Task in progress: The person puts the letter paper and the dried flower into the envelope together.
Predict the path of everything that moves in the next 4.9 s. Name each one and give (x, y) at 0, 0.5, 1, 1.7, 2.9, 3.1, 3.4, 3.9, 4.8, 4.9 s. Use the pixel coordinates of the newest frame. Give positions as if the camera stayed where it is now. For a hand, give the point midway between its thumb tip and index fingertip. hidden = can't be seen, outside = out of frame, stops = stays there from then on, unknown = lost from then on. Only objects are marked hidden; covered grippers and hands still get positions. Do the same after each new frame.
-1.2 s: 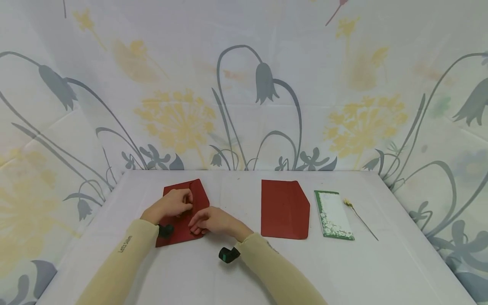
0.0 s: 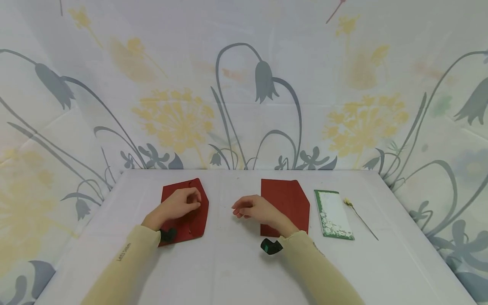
left hand: (202, 202) (223, 208) (246, 212) (264, 215) (278, 207) (282, 205) (285, 202) (292, 198) (291, 202) (292, 202)
right hand: (239, 210) (260, 206) (284, 203) (303, 211) (295, 217) stops

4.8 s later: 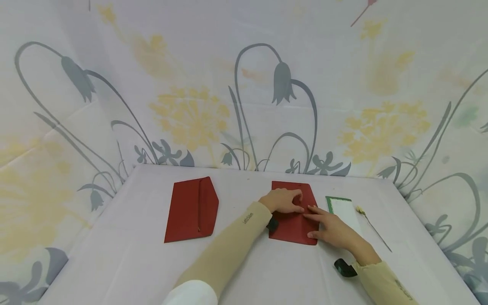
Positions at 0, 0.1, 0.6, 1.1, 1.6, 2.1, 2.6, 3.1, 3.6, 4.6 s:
green-bordered letter paper: (345, 219) (345, 219) (345, 219) (345, 219) (345, 219) (345, 219) (345, 222) (345, 222) (346, 221) (333, 203)
right hand: (306, 223) (307, 223) (317, 214) (352, 206) (367, 212) (358, 215) (351, 220) (349, 219) (354, 217) (344, 202)

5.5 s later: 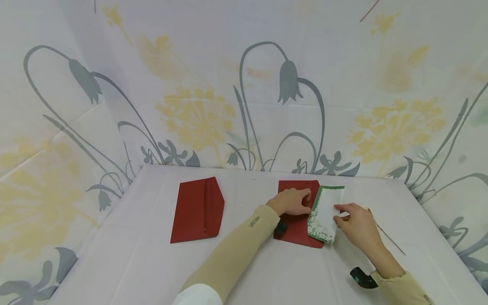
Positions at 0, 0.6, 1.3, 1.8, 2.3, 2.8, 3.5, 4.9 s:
green-bordered letter paper: (326, 213) (322, 213) (319, 211) (315, 210) (314, 210) (314, 210) hidden hidden
right hand: (336, 213) (333, 211) (326, 208) (320, 207) (317, 204) (319, 204) (317, 202) (345, 202)

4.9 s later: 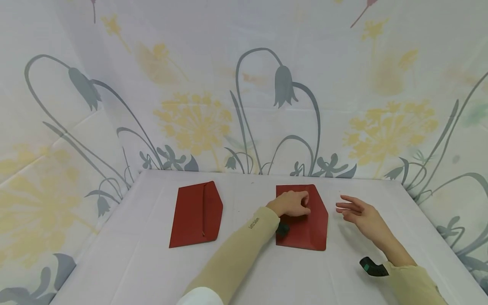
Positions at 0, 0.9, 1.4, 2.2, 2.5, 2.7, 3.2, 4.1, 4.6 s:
dried yellow flower: (382, 232) (382, 232) (382, 232) (379, 230) (383, 228) (383, 226) (379, 213) (337, 207) (319, 209)
right hand: (342, 203) (381, 219) (379, 229) (381, 229) (381, 228) (384, 226) (378, 213) (335, 206) (318, 209)

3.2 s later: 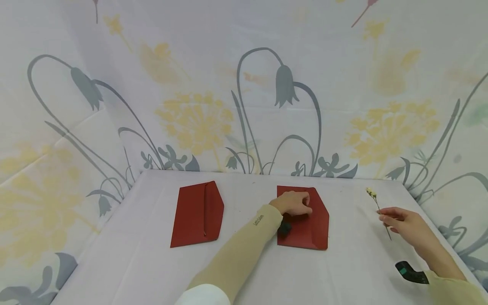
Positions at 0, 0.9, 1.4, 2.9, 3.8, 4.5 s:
dried yellow flower: (380, 213) (338, 207) (320, 209) (310, 217) stops
right hand: (379, 213) (337, 206) (319, 209) (310, 214) stops

